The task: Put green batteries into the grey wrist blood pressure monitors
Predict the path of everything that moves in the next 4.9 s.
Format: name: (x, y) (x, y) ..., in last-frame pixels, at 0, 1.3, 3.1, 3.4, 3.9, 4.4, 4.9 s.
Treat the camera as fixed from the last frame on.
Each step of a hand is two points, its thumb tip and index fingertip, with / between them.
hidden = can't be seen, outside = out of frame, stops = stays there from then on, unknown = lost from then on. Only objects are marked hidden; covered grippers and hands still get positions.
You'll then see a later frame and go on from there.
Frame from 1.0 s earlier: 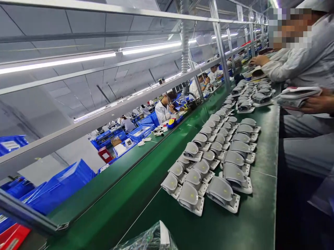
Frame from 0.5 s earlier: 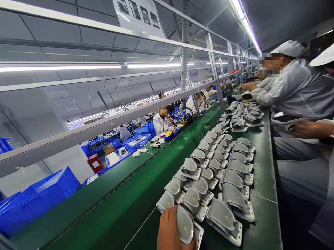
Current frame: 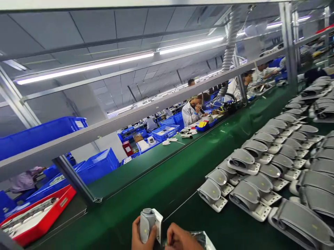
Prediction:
grey wrist blood pressure monitor: (150, 225) (155, 226) (162, 230) (166, 231) (166, 230) (170, 231) (172, 231)
green battery: hidden hidden hidden hidden (173, 237) (170, 232) (170, 225)
left hand: (151, 221)/(144, 216) (146, 223)/(145, 220) (164, 223)/(156, 215) (161, 226)/(154, 221) (161, 230)/(154, 226) (166, 237)/(157, 226) (162, 239)/(156, 234)
right hand: (159, 249)/(166, 243) outside (175, 239)/(174, 228) outside (177, 249)/(173, 248) outside (176, 234)/(170, 210)

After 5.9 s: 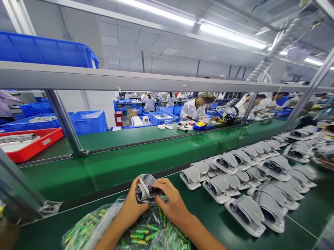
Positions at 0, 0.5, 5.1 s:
right hand: (160, 195)/(152, 187) (150, 205)/(150, 184) unknown

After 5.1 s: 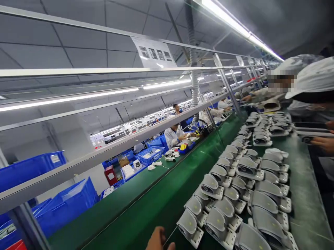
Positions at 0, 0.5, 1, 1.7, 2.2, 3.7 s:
grey wrist blood pressure monitor: (189, 227) (171, 246) outside outside outside outside
green battery: hidden hidden (162, 240) hidden hidden outside

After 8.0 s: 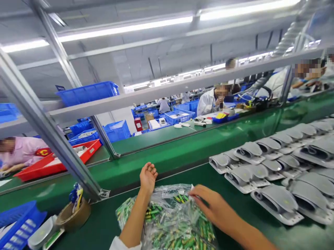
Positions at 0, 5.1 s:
clear plastic bag of green batteries: (167, 219) (172, 184)

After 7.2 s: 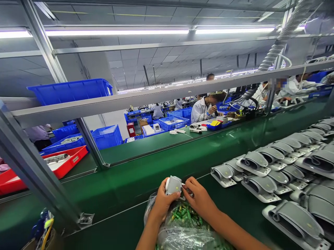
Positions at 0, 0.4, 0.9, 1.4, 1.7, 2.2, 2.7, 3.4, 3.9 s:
left hand: (179, 192)/(173, 179) (180, 192)/(173, 179) (174, 184)/(168, 177) stops
right hand: (183, 187)/(185, 193) (184, 191)/(184, 195) (189, 203)/(184, 202) (183, 191)/(182, 192) (179, 197)/(178, 194) (180, 200)/(176, 195) (179, 190)/(181, 195) (178, 214)/(174, 200) (181, 195)/(179, 194)

